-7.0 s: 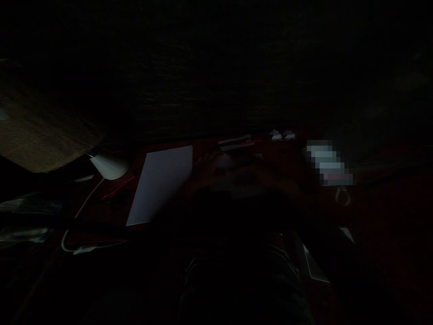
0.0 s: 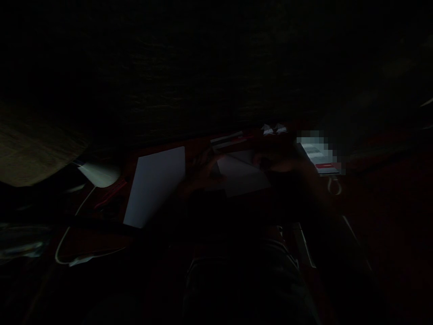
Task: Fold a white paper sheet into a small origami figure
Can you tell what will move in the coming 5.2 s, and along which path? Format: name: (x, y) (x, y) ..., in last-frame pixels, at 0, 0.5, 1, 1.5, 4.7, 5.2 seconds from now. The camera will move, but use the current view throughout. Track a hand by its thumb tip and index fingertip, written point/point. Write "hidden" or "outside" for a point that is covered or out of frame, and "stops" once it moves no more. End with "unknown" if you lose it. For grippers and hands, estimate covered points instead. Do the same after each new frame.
white paper sheet with creases: (237, 164) (236, 164) (234, 165) (228, 159) (233, 166) (233, 166)
left hand: (227, 179)/(224, 156) (226, 179)/(224, 157) (227, 179)/(221, 151) (220, 159)/(214, 150) (216, 173)/(232, 170) (216, 173)/(234, 170)

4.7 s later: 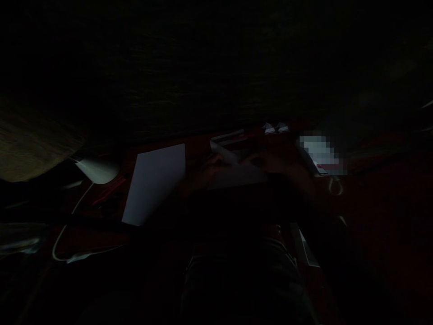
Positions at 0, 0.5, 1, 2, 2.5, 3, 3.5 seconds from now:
left hand: (216, 171)/(232, 169) (216, 171)/(234, 168) (215, 171)/(231, 168) (221, 172)/(235, 169) (229, 185)/(234, 168) (228, 179)/(233, 170) (231, 178)/(230, 164)
right hand: (253, 163)/(240, 166) (248, 164)/(238, 165) (260, 163)/(249, 167) (250, 159)/(250, 161) (245, 162)/(242, 160) (244, 174)/(237, 166) (248, 163)/(239, 158)

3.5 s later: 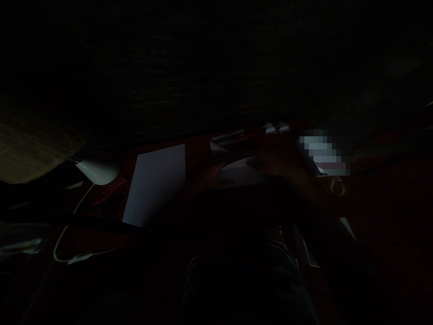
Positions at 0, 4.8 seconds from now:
left hand: (231, 179)/(231, 164) (211, 170)/(220, 172)

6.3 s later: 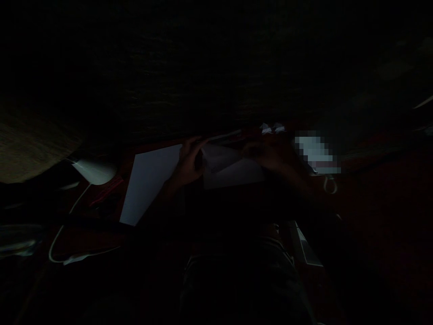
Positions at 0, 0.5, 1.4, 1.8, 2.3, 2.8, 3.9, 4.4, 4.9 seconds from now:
white paper sheet with creases: (223, 158) (221, 159) (231, 146) (230, 167) (228, 165) (231, 161) (237, 143) (239, 146) (229, 164)
left hand: (204, 164)/(210, 141) (203, 152)/(200, 155) (207, 157)/(211, 152) (217, 164)/(216, 158) (218, 160)/(215, 157) (215, 156)/(215, 157) (216, 160)/(213, 159) (212, 155)/(213, 157) (213, 153)/(210, 149)
right hand: (244, 157)/(242, 155) (247, 151)/(244, 151) (247, 141)/(251, 137) (240, 145)/(242, 142) (236, 149)/(238, 149) (239, 143)/(241, 146) (252, 133)/(255, 134) (251, 133)/(258, 140) (237, 148)/(239, 147)

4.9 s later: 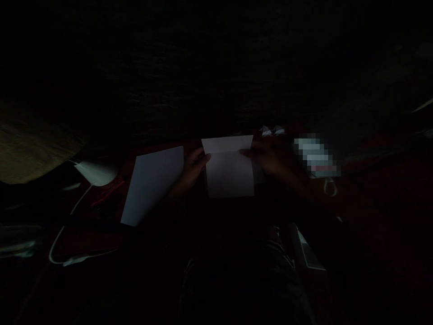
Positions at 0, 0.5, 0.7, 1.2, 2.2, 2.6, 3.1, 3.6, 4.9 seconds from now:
left hand: (213, 155)/(211, 151) (210, 156)/(213, 157) (219, 164)/(217, 149) (229, 178)/(226, 159) (225, 176)/(225, 163) (224, 172)/(223, 160) (224, 170)/(216, 158) (223, 170)/(216, 153) (224, 173)/(222, 160)
right hand: (237, 151)/(239, 149) (238, 154)/(238, 151) (236, 159)/(232, 155) (232, 162)/(225, 155) (219, 169)/(221, 159) (221, 166)/(226, 155) (229, 163)/(235, 152) (230, 163)/(237, 148) (225, 167)/(222, 157)

